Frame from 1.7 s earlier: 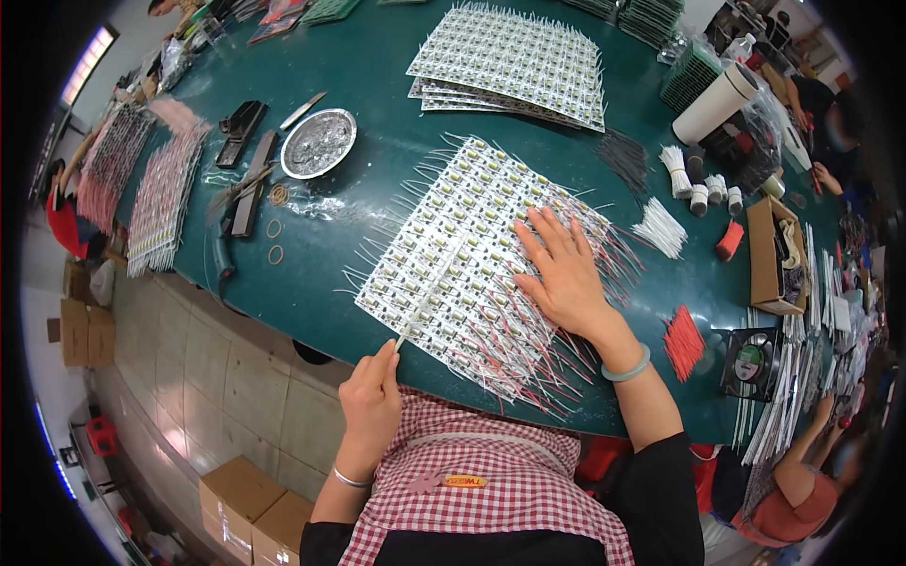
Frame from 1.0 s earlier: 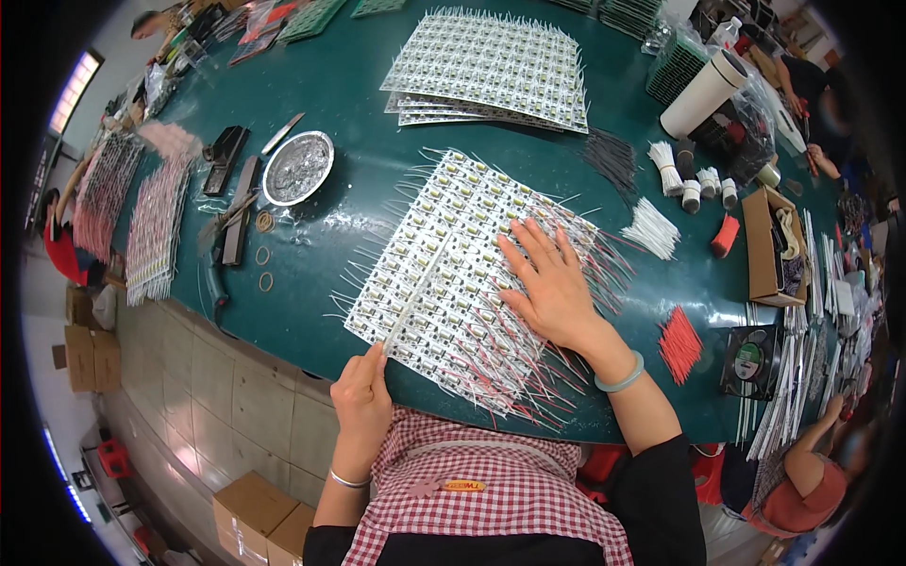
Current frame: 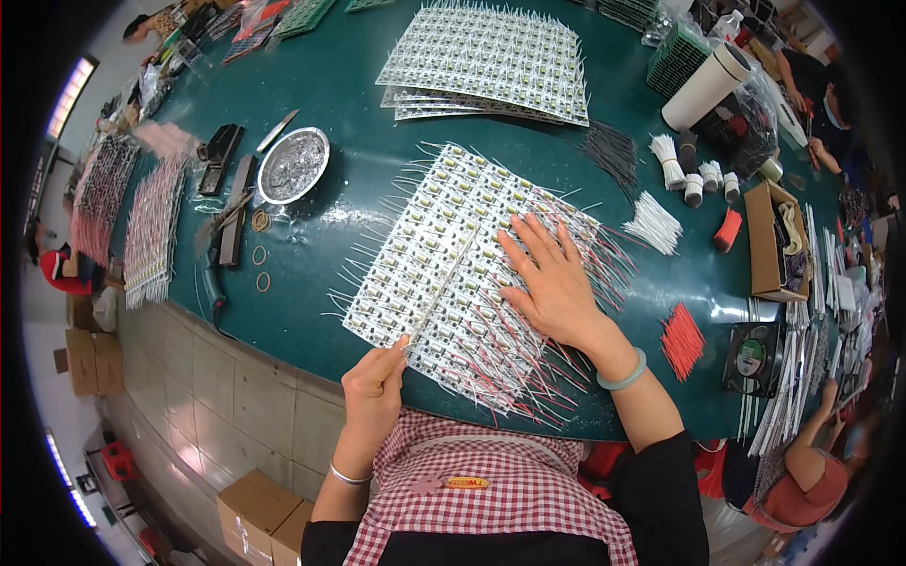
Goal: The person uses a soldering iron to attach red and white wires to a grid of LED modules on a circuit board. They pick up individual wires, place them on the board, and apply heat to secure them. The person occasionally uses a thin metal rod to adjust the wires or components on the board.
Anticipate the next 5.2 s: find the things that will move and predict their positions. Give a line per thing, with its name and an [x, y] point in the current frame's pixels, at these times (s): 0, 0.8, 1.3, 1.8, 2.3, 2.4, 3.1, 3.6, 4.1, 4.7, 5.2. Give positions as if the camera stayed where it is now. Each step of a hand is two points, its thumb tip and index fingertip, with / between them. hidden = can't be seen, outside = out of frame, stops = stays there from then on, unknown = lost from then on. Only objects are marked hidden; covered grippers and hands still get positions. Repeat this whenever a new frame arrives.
thin metal rod: [442, 286] [488, 300] [462, 287] [470, 294] [462, 291] [464, 291] [464, 292] [461, 288] [431, 289] [449, 245] [457, 223]
left hand: [402, 360]/[407, 336] [438, 378]/[450, 349] [422, 378]/[432, 340] [427, 378]/[441, 342] [425, 383]/[438, 338] [427, 387]/[441, 337] [419, 396]/[440, 338] [414, 388]/[426, 336] [385, 378]/[390, 350] [409, 344]/[414, 305] [418, 324]/[423, 284]
right hand: [506, 289]/[506, 236] [522, 243]/[495, 235] [516, 244]/[483, 237] [512, 253]/[484, 253] [511, 252]/[480, 253] [510, 254]/[482, 254] [498, 277]/[483, 254] [513, 265]/[487, 249] [521, 242]/[502, 227] stops

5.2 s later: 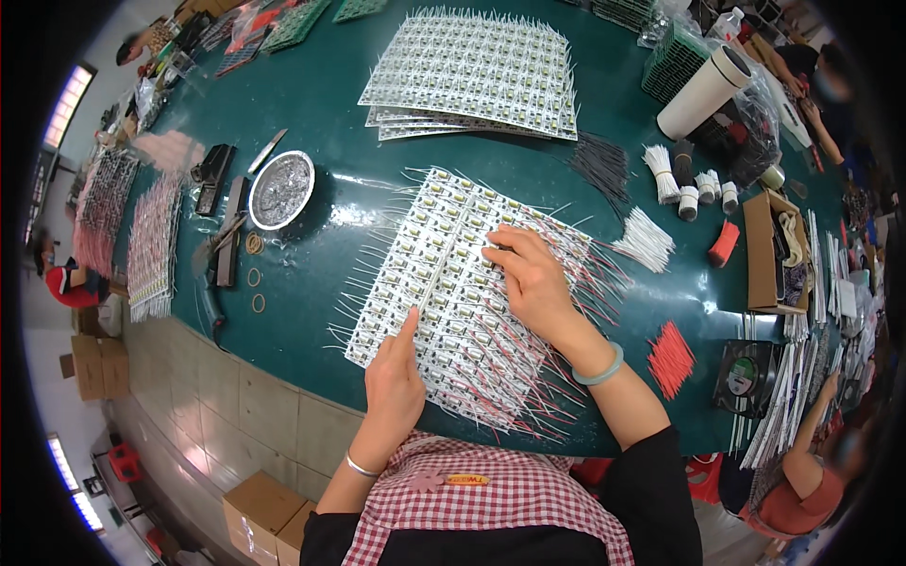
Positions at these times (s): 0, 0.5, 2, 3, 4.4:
thin metal rod: [446, 246] [460, 231] [495, 239] [501, 246] [327, 239]
left hand: [410, 347]/[413, 309] [424, 322]/[429, 284] [449, 322]/[466, 281] [462, 336]/[469, 279] [335, 320]/[326, 291]
right hand: [508, 269]/[490, 253] [506, 266]/[489, 253] [545, 199]/[513, 173] [510, 208]/[511, 183] [492, 326]/[490, 273]

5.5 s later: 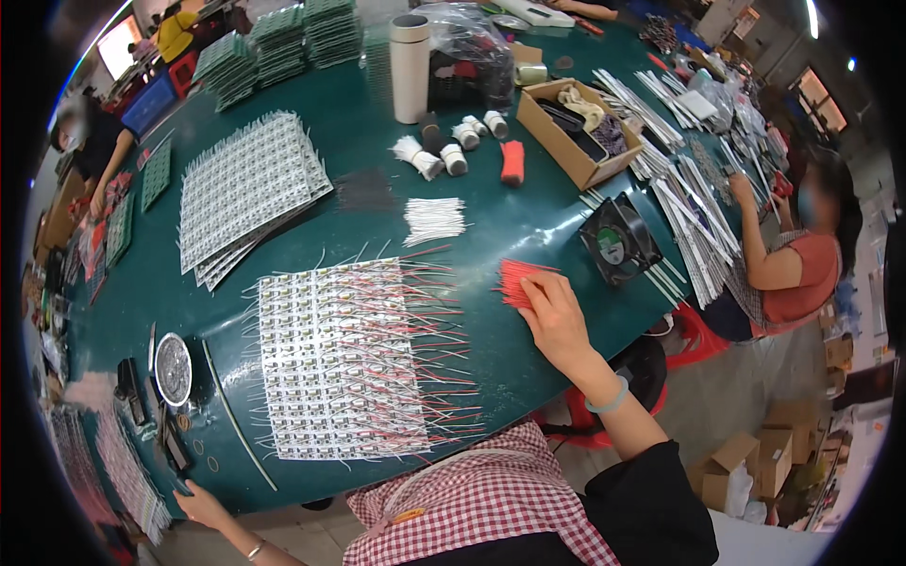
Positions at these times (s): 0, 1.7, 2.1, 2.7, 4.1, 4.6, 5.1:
dark green soldering gun: [180, 483] hidden hidden [218, 363] [274, 335] [266, 341] [275, 336]
bunch of red wires: [521, 283] [458, 270] [462, 267] [321, 274] stops
right hand: [525, 308]/[523, 282] [489, 274]/[485, 268] [497, 275]/[488, 269] [347, 277]/[327, 270] [345, 288]/[326, 271] stops

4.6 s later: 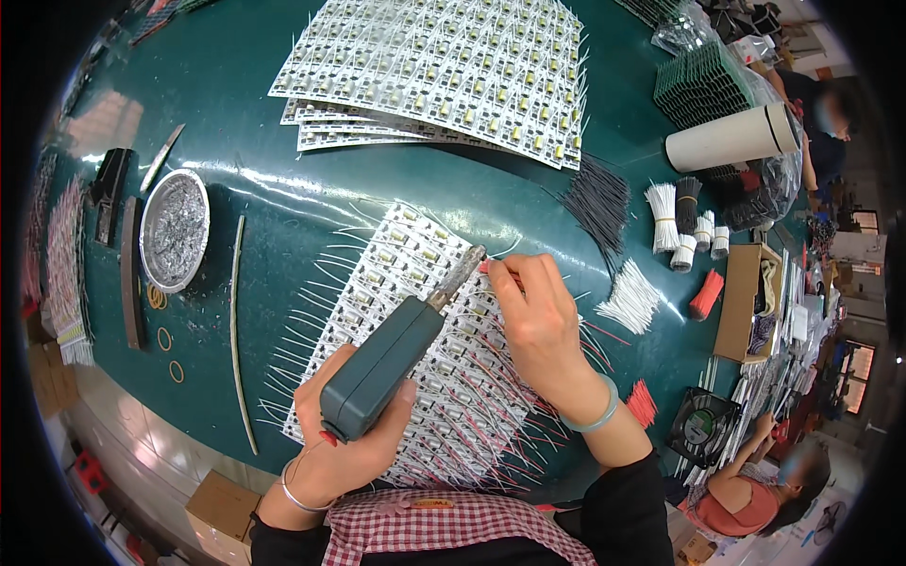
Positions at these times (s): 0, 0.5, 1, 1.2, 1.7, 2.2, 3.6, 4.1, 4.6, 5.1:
dark green soldering gun: [388, 358] [403, 350] [370, 357] [106, 415] [248, 379] [371, 385] [342, 392] [366, 398] [374, 397] [365, 401]
bunch of red wires: [484, 266] [484, 266] [484, 267] [482, 266] [499, 270] [473, 287] [478, 296] [465, 305] stops
left hand: [407, 386]/[396, 374] [411, 379]/[397, 368] [380, 384]/[362, 370] [167, 382]/[143, 354] [304, 403]/[263, 355] [391, 410]/[376, 388] [375, 416]/[359, 386] [384, 423]/[373, 404] stops
right hand: [500, 295]/[496, 264] [501, 291]/[498, 263] [501, 292]/[497, 262] [501, 291]/[497, 263] [512, 299]/[509, 266] [493, 313]/[485, 282] [494, 321]/[488, 290] [486, 330]/[477, 301] stops

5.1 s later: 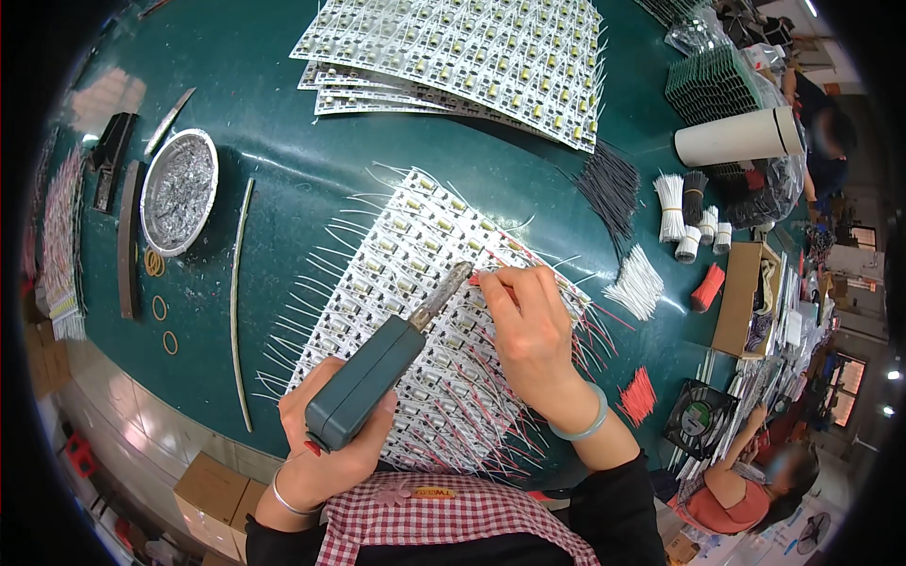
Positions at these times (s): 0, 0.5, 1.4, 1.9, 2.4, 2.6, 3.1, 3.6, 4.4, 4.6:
dark green soldering gun: [371, 374] [368, 374] [368, 374] [350, 381] [363, 389] [365, 389] [365, 391] [349, 397] [354, 407] [356, 407]
bunch of red wires: [474, 280] [480, 282] [479, 278] [483, 289] [465, 299] [464, 300] [464, 299] [467, 304] [454, 316] [454, 317]
left hand: [386, 398]/[376, 382] [384, 398]/[375, 379] [384, 397]/[374, 382] [375, 405]/[363, 379] [377, 414]/[367, 392] [377, 411]/[368, 393] [375, 412]/[366, 401] [368, 420]/[357, 397] [365, 427]/[355, 409] [367, 426]/[357, 409]
right hand: [495, 307]/[488, 275] [500, 308]/[492, 277] [498, 304]/[491, 275] [498, 314]/[494, 283] [484, 320]/[478, 294] [484, 322]/[477, 295] [485, 323]/[476, 296] [484, 329]/[477, 301] [476, 340]/[466, 313] [474, 341]/[464, 313]

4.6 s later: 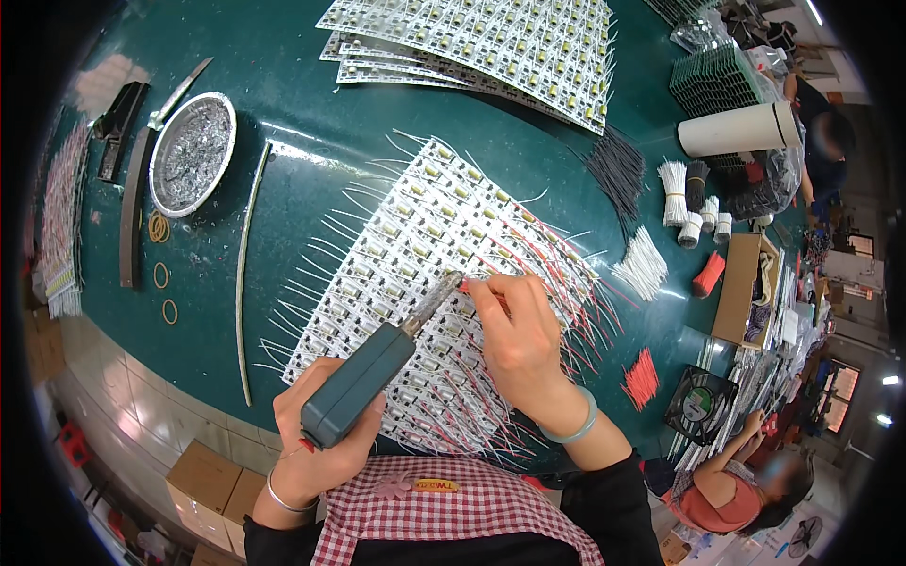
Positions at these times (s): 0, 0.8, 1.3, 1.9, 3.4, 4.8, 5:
dark green soldering gun: [364, 376] [355, 379] [343, 385] [348, 392] [325, 395] [343, 407] [329, 411]
bunch of red wires: [466, 287] [466, 286] [460, 304] [451, 306] [449, 304] [442, 324] [445, 323]
left hand: [375, 397]/[365, 379] [369, 401]/[361, 383] [361, 407]/[351, 383] [362, 412]/[351, 392] [346, 417]/[337, 392] [351, 426]/[339, 415] [345, 430]/[336, 414]
right hand: [485, 313]/[477, 282] [484, 312]/[477, 281] [479, 329]/[473, 297] [474, 328]/[465, 301] [471, 326]/[463, 300] [467, 348]/[454, 320] [467, 346]/[455, 320]

